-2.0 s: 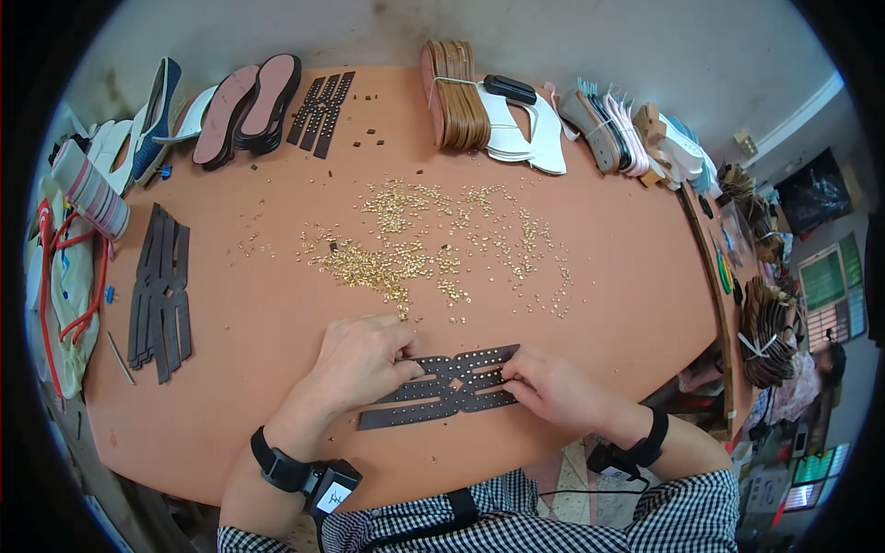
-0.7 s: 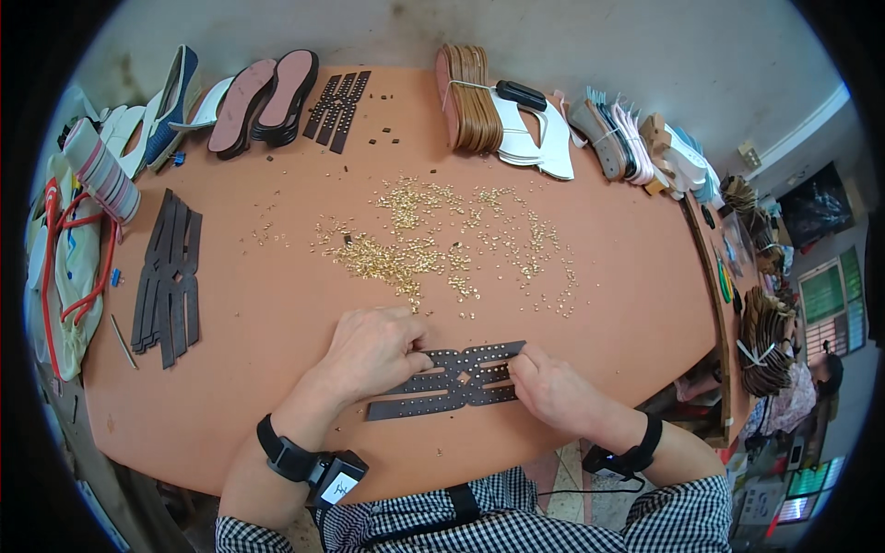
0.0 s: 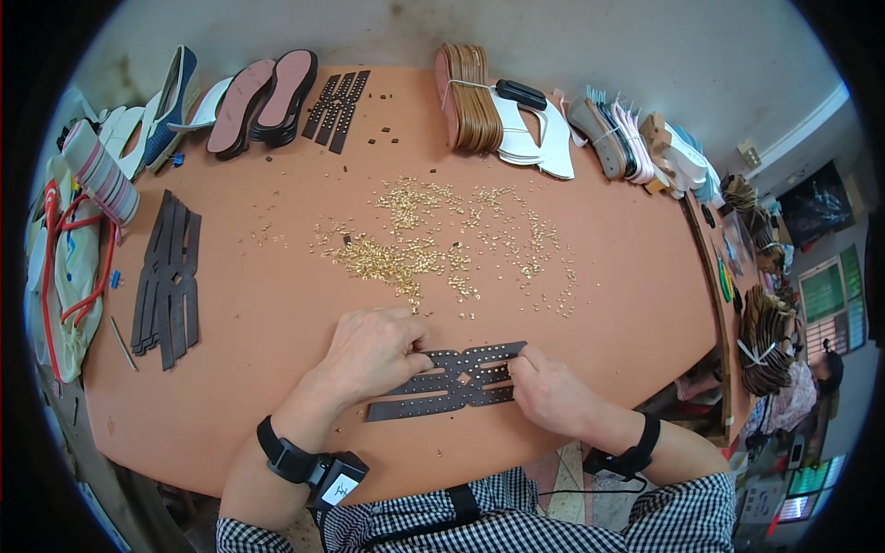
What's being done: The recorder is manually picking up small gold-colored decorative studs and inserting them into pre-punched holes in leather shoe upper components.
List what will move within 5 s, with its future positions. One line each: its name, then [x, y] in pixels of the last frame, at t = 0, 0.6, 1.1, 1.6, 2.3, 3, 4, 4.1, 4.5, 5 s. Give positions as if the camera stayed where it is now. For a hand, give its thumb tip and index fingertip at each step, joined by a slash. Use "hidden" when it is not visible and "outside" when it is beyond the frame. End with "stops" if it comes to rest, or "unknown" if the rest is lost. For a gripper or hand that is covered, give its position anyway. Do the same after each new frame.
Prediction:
left hand: [423, 362]/[412, 349] [424, 363]/[410, 350] [415, 371]/[399, 362] [418, 363]/[407, 351] [419, 356]/[412, 348] [418, 351]/[412, 343] stops
right hand: [520, 385]/[520, 376] [522, 386]/[521, 372] [510, 409]/[513, 399] [511, 260]/[519, 257] [511, 231]/[513, 228] [511, 227]/[514, 226] [513, 391]/[516, 382] stops

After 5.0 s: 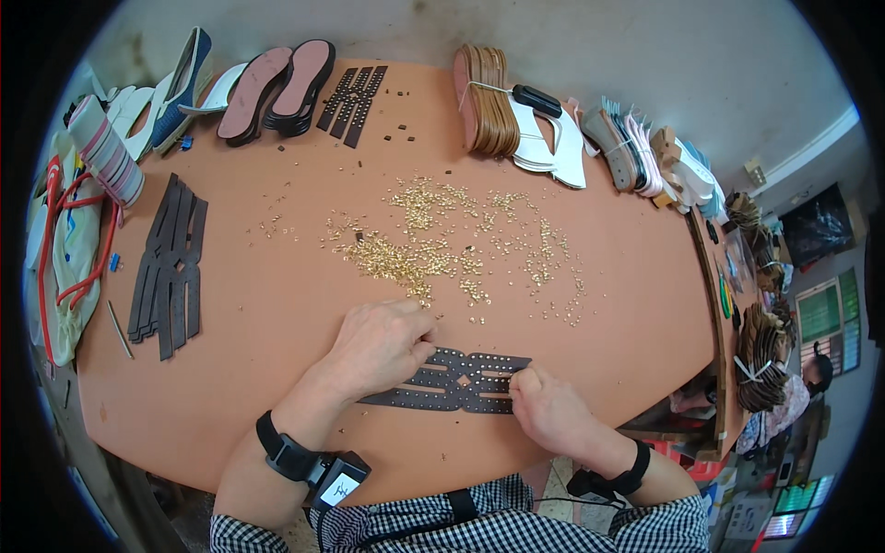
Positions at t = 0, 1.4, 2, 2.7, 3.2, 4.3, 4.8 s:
right hand: [515, 394]/[519, 385] [513, 399]/[517, 391] [521, 320]/[519, 312] [517, 237]/[520, 238] [521, 253]/[527, 255] [516, 393]/[520, 382] [513, 390]/[519, 380]

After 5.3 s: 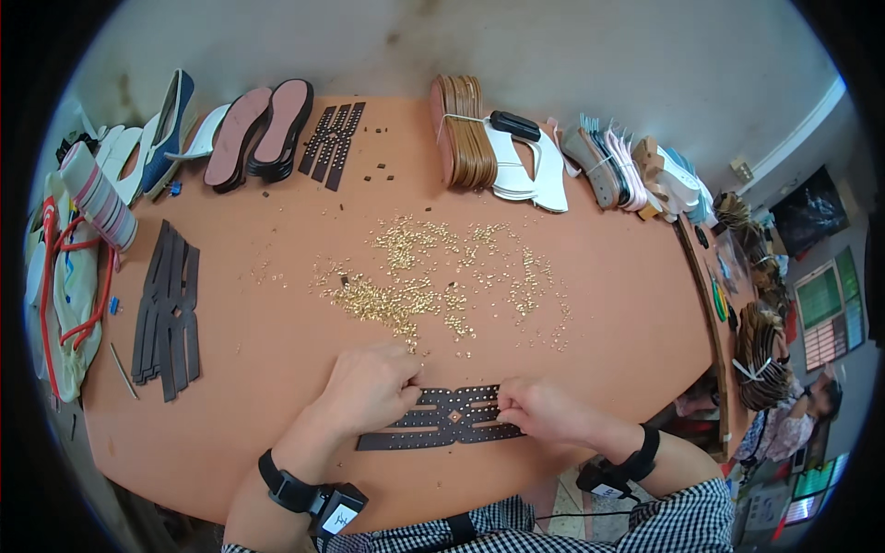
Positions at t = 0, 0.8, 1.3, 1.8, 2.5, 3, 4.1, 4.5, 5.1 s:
right hand: [502, 416]/[507, 409] [531, 334]/[532, 332] [524, 330]/[529, 328] [519, 391]/[523, 386] [503, 419]/[508, 411] [504, 415]/[506, 407] stops

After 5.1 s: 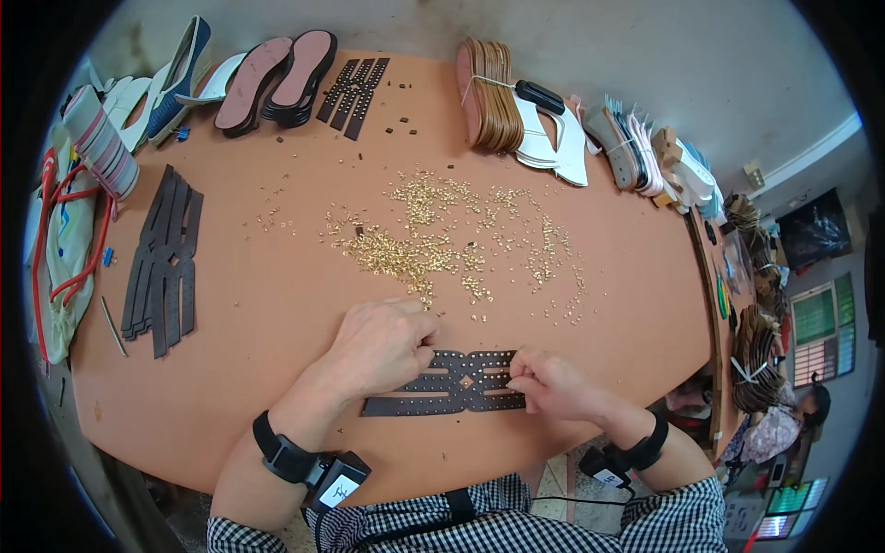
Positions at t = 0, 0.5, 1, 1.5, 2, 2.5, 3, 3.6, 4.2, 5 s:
right hand: [511, 381]/[517, 380] [506, 383]/[516, 382] [499, 387]/[510, 381] [497, 388]/[511, 383] [496, 384]/[506, 378] [545, 320]/[547, 316] [544, 319]/[547, 316] [546, 323]/[549, 318] [548, 324]/[550, 321] [509, 390]/[510, 380]

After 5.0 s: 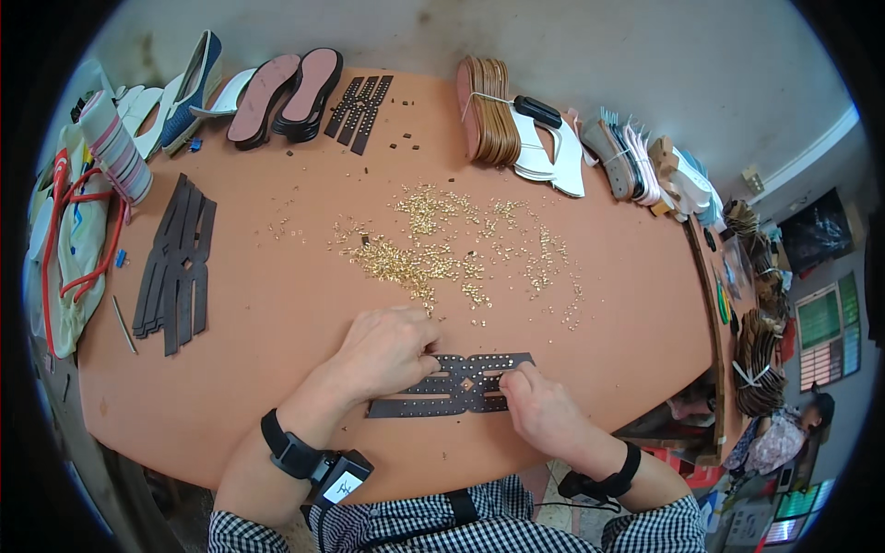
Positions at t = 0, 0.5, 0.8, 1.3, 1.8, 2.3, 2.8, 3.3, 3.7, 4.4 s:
right hand: [509, 394]/[510, 385] [505, 396]/[507, 386] [507, 393]/[509, 381] [507, 394]/[509, 384] [504, 384]/[507, 377] [504, 384]/[507, 380] [492, 389]/[502, 380] [550, 323]/[553, 321] [549, 314]/[553, 312] [532, 356]/[539, 347]

